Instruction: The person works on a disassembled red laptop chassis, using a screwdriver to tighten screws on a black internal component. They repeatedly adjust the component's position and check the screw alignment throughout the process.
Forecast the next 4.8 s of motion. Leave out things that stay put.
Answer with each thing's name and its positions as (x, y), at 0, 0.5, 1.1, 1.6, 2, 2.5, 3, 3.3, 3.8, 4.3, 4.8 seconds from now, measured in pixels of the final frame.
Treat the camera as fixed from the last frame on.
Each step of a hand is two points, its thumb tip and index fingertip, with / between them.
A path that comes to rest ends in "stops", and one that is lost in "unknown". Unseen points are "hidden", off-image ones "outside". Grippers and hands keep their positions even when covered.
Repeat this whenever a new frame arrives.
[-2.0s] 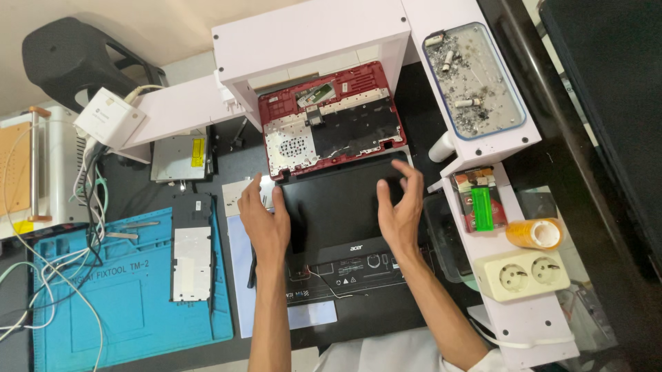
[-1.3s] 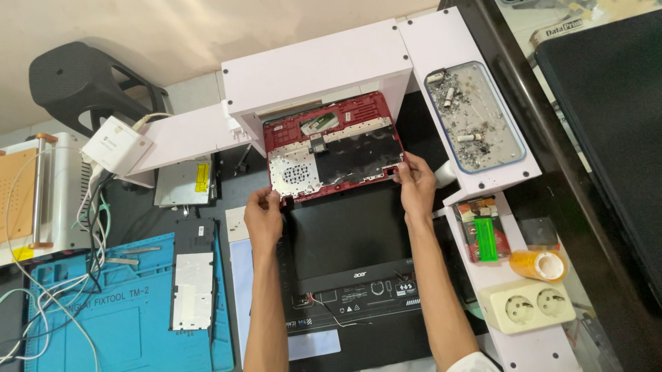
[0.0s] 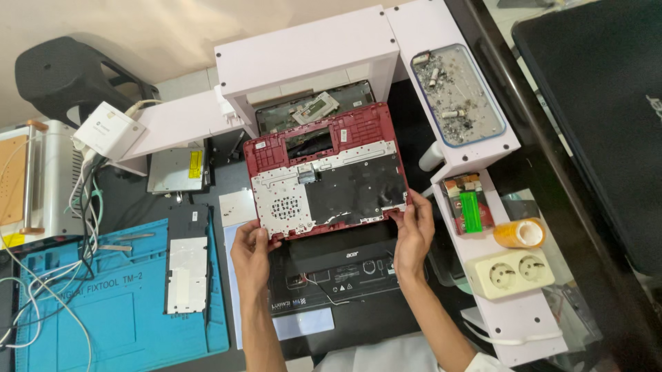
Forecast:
red laptop chassis: (326, 174) (332, 213) (341, 213) (339, 210) (332, 206) (338, 207) (330, 211) (329, 214) (322, 220) (332, 214) (341, 214)
left hand: (262, 229)/(262, 222) (267, 263)/(261, 256) (279, 263)/(272, 256) (276, 257)/(269, 251) (270, 251)/(263, 245) (278, 255)/(271, 249) (269, 260)/(262, 253) (269, 261)/(262, 255) (261, 266)/(253, 258) (273, 263)/(265, 257) (282, 262)/(274, 256)
right hand: (411, 204)/(407, 190) (411, 240)/(414, 221) (419, 236)/(422, 219) (416, 235)/(420, 217) (409, 230)/(413, 212) (414, 231)/(418, 214) (406, 234)/(409, 219) (407, 237)/(411, 222) (401, 243)/(405, 228) (410, 238)/(414, 221) (419, 237)/(424, 221)

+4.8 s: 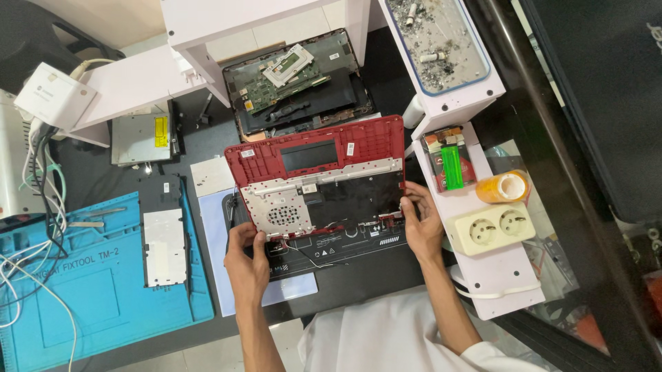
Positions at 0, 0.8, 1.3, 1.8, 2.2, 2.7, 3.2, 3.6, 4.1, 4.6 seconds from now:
right hand: (402, 199)/(407, 183) (410, 204)/(415, 188) (409, 205)/(412, 189) (406, 204)/(408, 187) (405, 199)/(405, 184) (391, 188)/(391, 174) (394, 192)/(392, 179) (392, 192)/(391, 179) (391, 192)/(388, 178) (394, 196)/(385, 177)

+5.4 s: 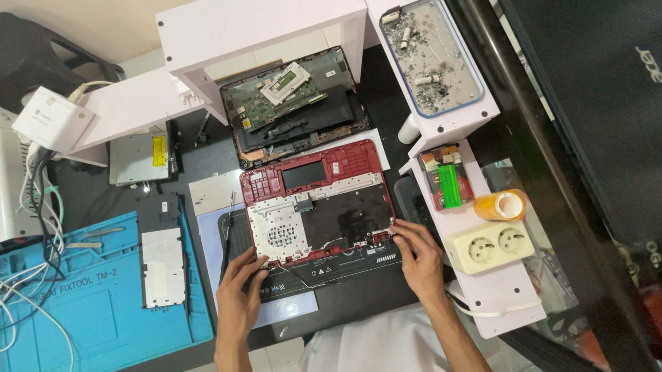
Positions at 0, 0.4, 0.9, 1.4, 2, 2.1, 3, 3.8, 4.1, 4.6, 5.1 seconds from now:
red laptop chassis: (318, 204) (319, 202) (318, 202) (319, 202) (318, 202) (319, 202) (305, 207) (319, 256) (316, 274) (294, 229) (322, 238)
left hand: (265, 272)/(265, 257) (264, 271)/(265, 258) (264, 268)/(265, 258) (265, 258)/(259, 243) (268, 252)/(254, 244) (266, 251)/(249, 240) (241, 272)/(245, 263) (192, 276)/(254, 252) (251, 258)/(263, 243) (286, 273)/(275, 259) (248, 279)/(259, 273)
right hand: (397, 237)/(393, 225) (396, 230)/(399, 223) (392, 223)/(397, 215) (391, 221)/(397, 213) (391, 221)/(398, 207) (388, 221)/(394, 205) (371, 228)/(374, 202) (359, 244)/(348, 224) (352, 252)/(340, 232) (364, 234)/(357, 216) (377, 219)/(366, 208)

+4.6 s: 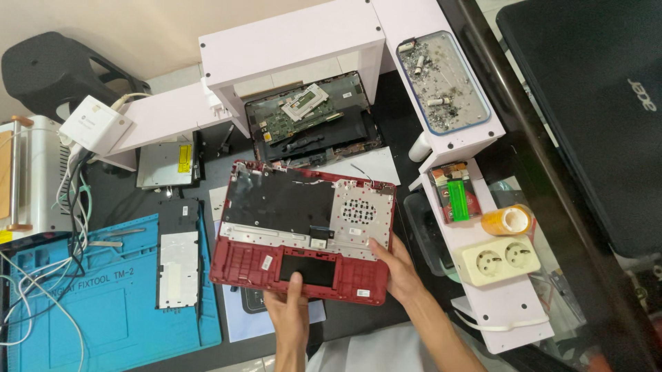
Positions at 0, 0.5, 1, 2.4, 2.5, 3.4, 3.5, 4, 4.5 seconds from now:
red laptop chassis: (305, 234) (331, 244) (331, 225) (334, 213) (334, 213) (332, 211) (331, 210) (331, 209) (335, 206)
left hand: (295, 277)/(285, 263) (258, 281)/(269, 276) (264, 259)/(272, 255) (267, 249)/(267, 243) (269, 247)/(267, 241) (290, 211)/(271, 189) (291, 212)/(272, 190) (284, 235)/(276, 218) (288, 231)/(282, 216)
right hand: (372, 241)/(366, 224) (385, 227)/(374, 217) (386, 221)/(397, 197) (394, 211)/(393, 204) (395, 211)/(392, 203) (353, 257)/(354, 238) (366, 250)/(371, 229) (379, 252)/(392, 220) (380, 251)/(394, 224)

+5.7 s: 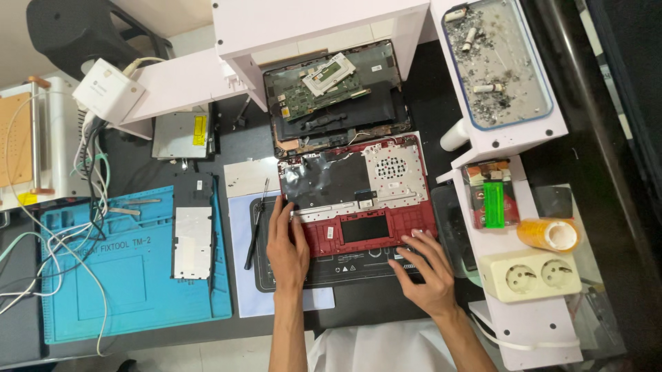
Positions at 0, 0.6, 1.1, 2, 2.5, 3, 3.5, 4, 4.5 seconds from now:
black-handled screwdriver: (255, 230) (250, 214) (281, 200) (309, 192) (327, 158) (330, 164) stops
left hand: (296, 220)/(292, 206) (252, 225)/(247, 224) (279, 213)/(277, 209) (303, 202)/(301, 195) (316, 165)/(310, 157) (316, 164)/(315, 156) (316, 165)/(313, 154) (314, 167)/(310, 157) (314, 169)/(309, 159)
right hand: (394, 260)/(399, 249) (360, 252)/(370, 224) (361, 257)/(369, 227) (368, 194)/(375, 167) (365, 152)/(365, 143) (364, 155)/(364, 143) (361, 158)/(361, 145) (359, 158)/(358, 148) (357, 156)/(357, 151)

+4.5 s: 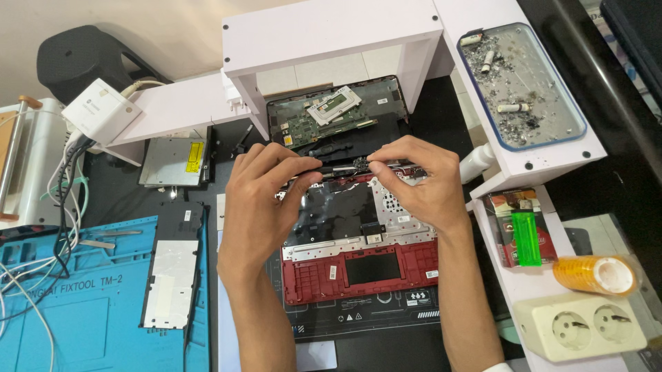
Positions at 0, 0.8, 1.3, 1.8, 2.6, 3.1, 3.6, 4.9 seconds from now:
black-handled screwdriver: (339, 167) (317, 163) (318, 161) (319, 161) (293, 183) (262, 187) (269, 188) (291, 185)
left hand: (321, 176)/(316, 163) (292, 175)/(287, 156) (296, 172)/(291, 156) (295, 171)/(293, 156) (277, 193)/(268, 181) (246, 188)/(244, 189) (258, 186)/(254, 184) (266, 185)/(267, 177)
right hand: (375, 165)/(376, 159) (387, 152)/(390, 146) (386, 153)/(388, 147) (385, 155)/(386, 147) (356, 175)/(354, 165) (326, 201)/(322, 180) (311, 221)/(301, 201) (312, 220)/(300, 200)

